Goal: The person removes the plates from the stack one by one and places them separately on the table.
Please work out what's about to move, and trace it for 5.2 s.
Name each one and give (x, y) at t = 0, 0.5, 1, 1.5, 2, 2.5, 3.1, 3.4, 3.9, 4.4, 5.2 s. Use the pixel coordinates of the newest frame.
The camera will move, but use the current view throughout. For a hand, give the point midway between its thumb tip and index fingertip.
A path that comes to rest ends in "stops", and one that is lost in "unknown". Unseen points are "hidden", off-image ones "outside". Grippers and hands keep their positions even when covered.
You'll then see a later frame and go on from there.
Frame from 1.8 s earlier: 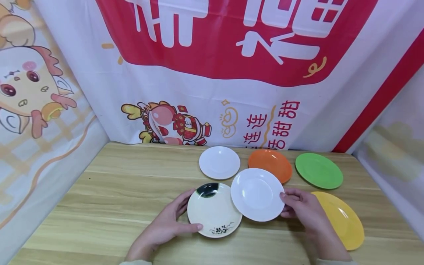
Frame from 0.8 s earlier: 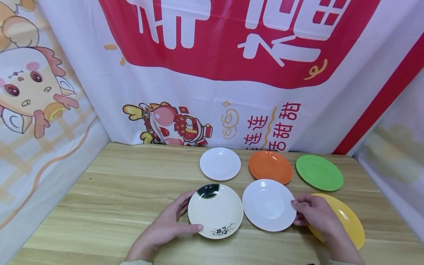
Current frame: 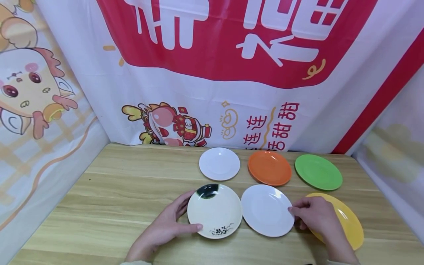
white plate: (268, 211) (268, 211) (269, 211) (276, 205) stops
right hand: (286, 209) (286, 210) (288, 209) (285, 199) (239, 200) (227, 212) stops

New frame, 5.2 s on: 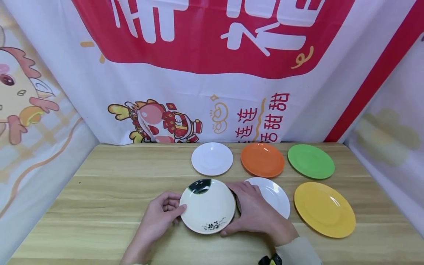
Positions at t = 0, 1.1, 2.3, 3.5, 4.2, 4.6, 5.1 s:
cream plate with dark floral pattern: (207, 206) (170, 176) (165, 162) stops
left hand: (182, 202) (147, 180) (144, 168) (145, 169) (138, 168) (131, 159) (151, 153)

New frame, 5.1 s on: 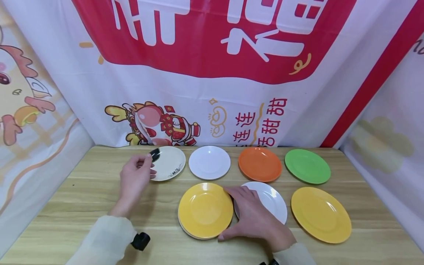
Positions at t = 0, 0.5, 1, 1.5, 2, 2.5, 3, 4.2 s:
left hand: (148, 156) (180, 183) (183, 198) (182, 199) (182, 199) (181, 199) (180, 198) (176, 196)

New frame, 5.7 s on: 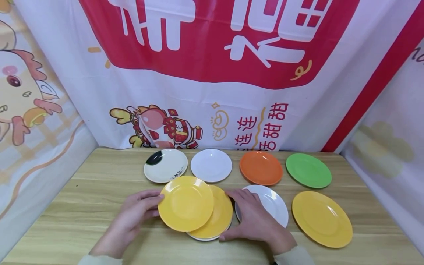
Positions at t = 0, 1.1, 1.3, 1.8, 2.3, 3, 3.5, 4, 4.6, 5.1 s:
yellow plate: (186, 203) (147, 211) (147, 212) stops
left hand: (161, 194) (124, 202) (124, 205) (122, 207) (121, 206) (121, 190) (148, 193) (170, 206) (178, 204) (181, 204)

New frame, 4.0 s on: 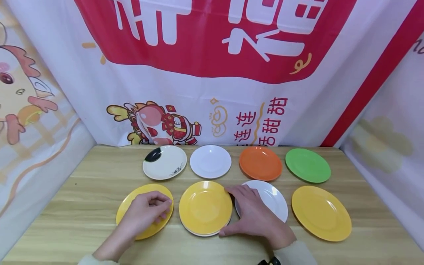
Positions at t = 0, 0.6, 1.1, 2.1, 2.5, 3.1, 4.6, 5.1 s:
left hand: (169, 202) (178, 201) (181, 201) (182, 202) (183, 202) (184, 203) (181, 203) (178, 199)

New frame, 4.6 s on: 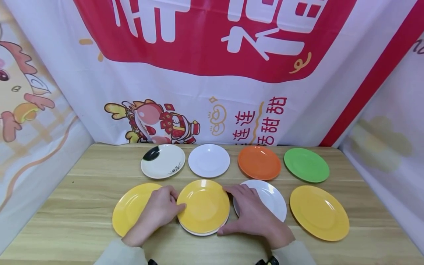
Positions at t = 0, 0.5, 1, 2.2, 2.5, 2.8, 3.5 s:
yellow plate: (203, 206) (201, 204) (196, 195) (126, 175) (112, 179) (103, 181) (104, 182)
left hand: (179, 202) (176, 198) (173, 186) (103, 179) (87, 184) (78, 188) (82, 188)

